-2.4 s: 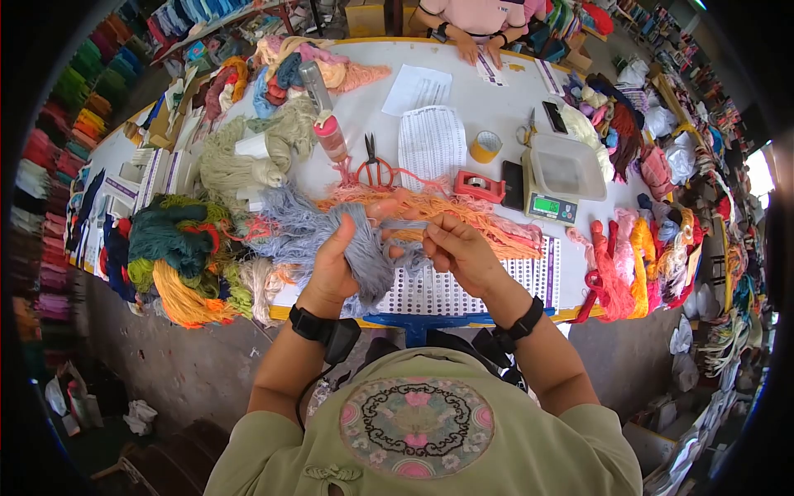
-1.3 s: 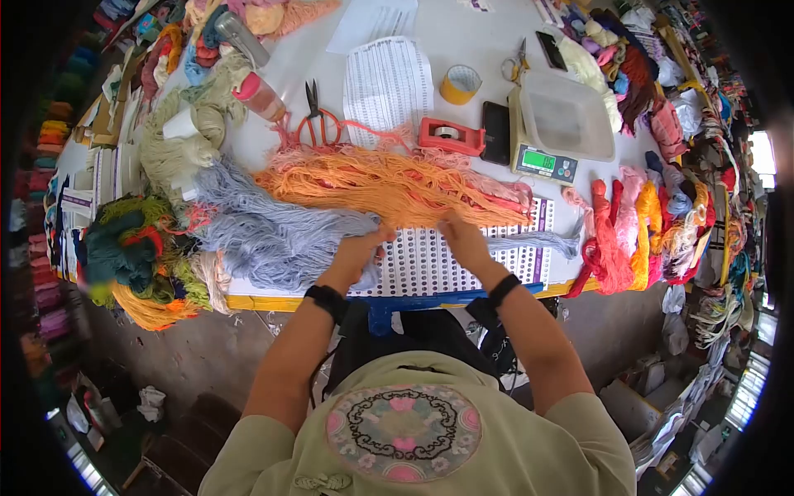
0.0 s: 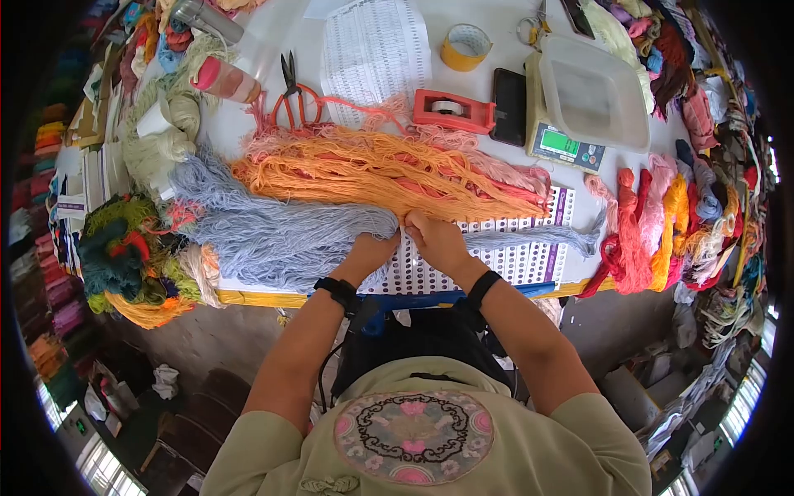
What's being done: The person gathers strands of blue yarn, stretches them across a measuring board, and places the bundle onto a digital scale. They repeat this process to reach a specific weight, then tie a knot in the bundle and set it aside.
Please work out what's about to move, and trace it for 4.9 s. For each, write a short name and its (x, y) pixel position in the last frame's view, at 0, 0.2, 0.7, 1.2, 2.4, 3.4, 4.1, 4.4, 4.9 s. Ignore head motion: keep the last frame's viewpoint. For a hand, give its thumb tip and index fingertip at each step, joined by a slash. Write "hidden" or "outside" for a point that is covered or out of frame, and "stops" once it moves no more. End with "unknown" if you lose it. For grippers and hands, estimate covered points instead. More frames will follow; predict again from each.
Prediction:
light blue yarn bundle: (295, 233) (295, 233) (292, 231) (284, 229) (269, 228) (285, 225) (224, 265) (172, 354) (218, 386)
left hand: (393, 250)/(397, 233) (395, 247)/(397, 235) (373, 238)/(377, 223) (361, 215)/(357, 212) (351, 225)/(357, 225) (371, 241)/(352, 238) (172, 313)/(215, 276) (171, 401)/(235, 339) (203, 447)/(247, 374)
right hand: (409, 229)/(414, 224) (410, 231)/(413, 226) (409, 244)/(411, 225) (406, 237)/(410, 223) (397, 243)/(410, 224) (412, 221)/(413, 220) (386, 242)/(392, 231) (251, 350)/(239, 341) (270, 384)/(272, 371)

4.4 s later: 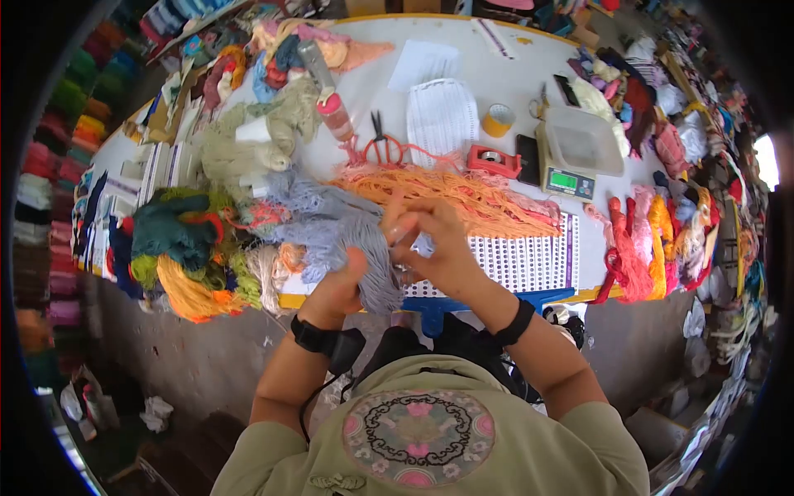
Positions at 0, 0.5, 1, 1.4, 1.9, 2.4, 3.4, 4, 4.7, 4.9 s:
light blue yarn bundle: (335, 232) (370, 266) (366, 245) (380, 219) (390, 236) (390, 235) (390, 226) (400, 226) (390, 210) (370, 204)
left hand: (345, 244)/(408, 219) (360, 296)/(399, 259) (212, 190)/(217, 177) (438, 219)/(443, 221) (469, 251)/(461, 249) (462, 260)/(461, 255) (441, 229)/(441, 231) (475, 232)/(482, 236) (372, 195)/(383, 194) (383, 189)/(384, 192)
right hand: (405, 242)/(407, 224) (401, 288)/(403, 280) (651, 244)/(650, 240) (533, 225)/(533, 221) (483, 239)/(482, 239) (480, 237)/(484, 235) (481, 247)/(483, 234) stops

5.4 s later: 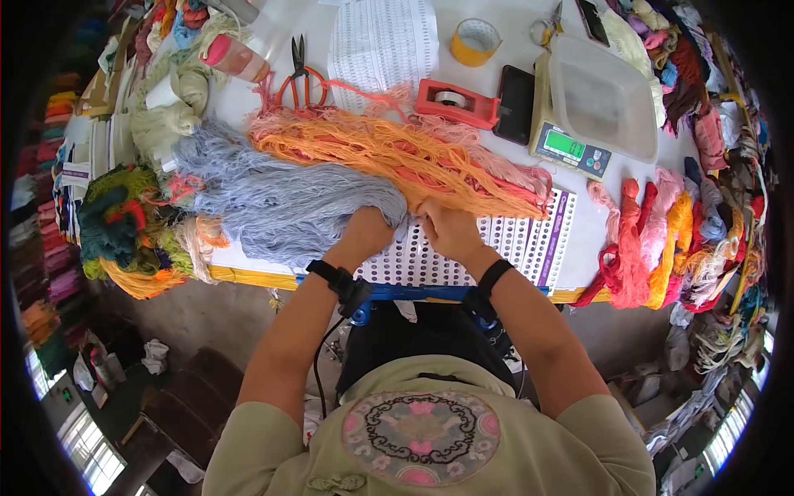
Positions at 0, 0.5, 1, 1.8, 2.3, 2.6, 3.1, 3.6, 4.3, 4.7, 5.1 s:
light blue yarn bundle: (298, 201) (289, 196) (270, 203) (159, 323) (168, 312) (232, 229) (302, 211) (308, 208) (312, 209) (299, 207) (301, 210)
left hand: (397, 224)/(385, 219) (376, 222)/(360, 212) (346, 196)/(357, 195) (202, 434)/(244, 400) (90, 262)/(95, 229) (251, 223)/(275, 208) (426, 225)/(417, 234) (422, 228)/(418, 225) (415, 231)/(417, 229) (383, 205)/(384, 199) (406, 215)/(409, 212)
right hand: (418, 221)/(423, 210) (423, 211)/(426, 208) (421, 212)/(423, 208) (259, 337)/(255, 326) (684, 312)/(678, 314) (590, 227)/(592, 214) (437, 221)/(439, 215) (436, 219)/(440, 214) (433, 233)/(438, 217) (430, 230)/(437, 215) (429, 225)/(437, 211)

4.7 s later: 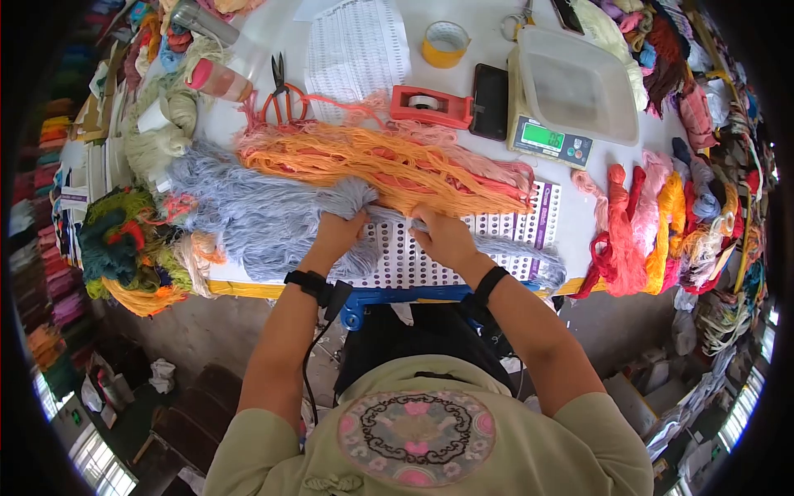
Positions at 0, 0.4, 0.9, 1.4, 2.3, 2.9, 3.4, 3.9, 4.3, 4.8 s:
light blue yarn bundle: (285, 218) (287, 220) (301, 221) (263, 213) (293, 210) (291, 209) (285, 204) (236, 236) (173, 320) (194, 298)
left hand: (366, 211)/(367, 205) (387, 219)/(390, 216) (409, 246)/(405, 250) (224, 189)/(243, 174) (402, 232)/(383, 233) (375, 229)/(366, 224) (375, 217)/(357, 211) (226, 306)/(282, 287) (213, 432)/(237, 418) (145, 269)/(167, 281)
right hand: (413, 232)/(418, 216) (411, 227)/(418, 213) (413, 229)/(410, 215) (408, 227)/(416, 214) (422, 219)/(420, 214) (421, 216)/(419, 213) (420, 216)/(419, 213) (402, 231)/(407, 215) (252, 328)/(238, 314) (466, 269)/(450, 259)

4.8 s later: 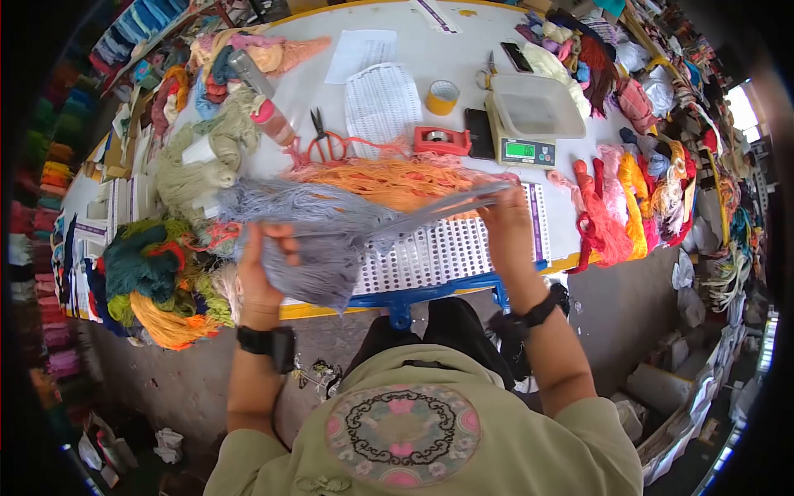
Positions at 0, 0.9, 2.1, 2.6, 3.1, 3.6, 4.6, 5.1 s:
light blue yarn bundle: (310, 236) (351, 227) (359, 228) (350, 220) stops
left hand: (246, 225)/(270, 234) (449, 222)/(446, 231) (443, 225)/(444, 242) (410, 220)/(411, 219) (419, 212)/(417, 222) (430, 201)/(436, 206) (430, 211)/(429, 214) (431, 209)/(432, 213)
right hand: (504, 188)/(494, 186) (456, 216)/(456, 215) stops

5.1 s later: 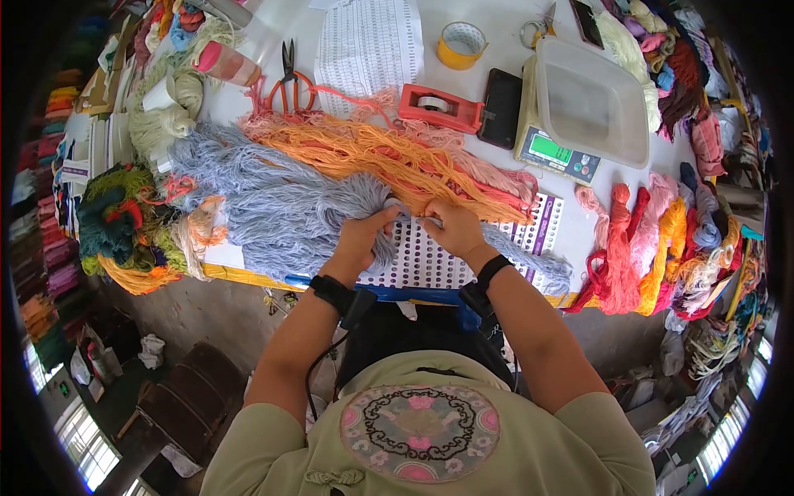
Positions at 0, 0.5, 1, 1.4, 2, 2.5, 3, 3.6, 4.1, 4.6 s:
left hand: (394, 210)/(395, 213) (395, 218)/(391, 222) (406, 228)/(412, 230) (414, 240)/(423, 245) (354, 223)/(364, 225) (396, 228)/(391, 217) (382, 230)/(376, 220) (412, 238)/(390, 221) (410, 231)/(408, 214) (414, 229)/(406, 213)
right hand: (423, 222)/(431, 214) (424, 222)/(430, 216) (423, 222)/(430, 214) (426, 227)/(429, 214) (422, 239)/(425, 224) (418, 246)/(425, 230) (424, 235)/(428, 233) (425, 235)/(430, 233) (429, 231)/(430, 218) (426, 226)/(430, 215)

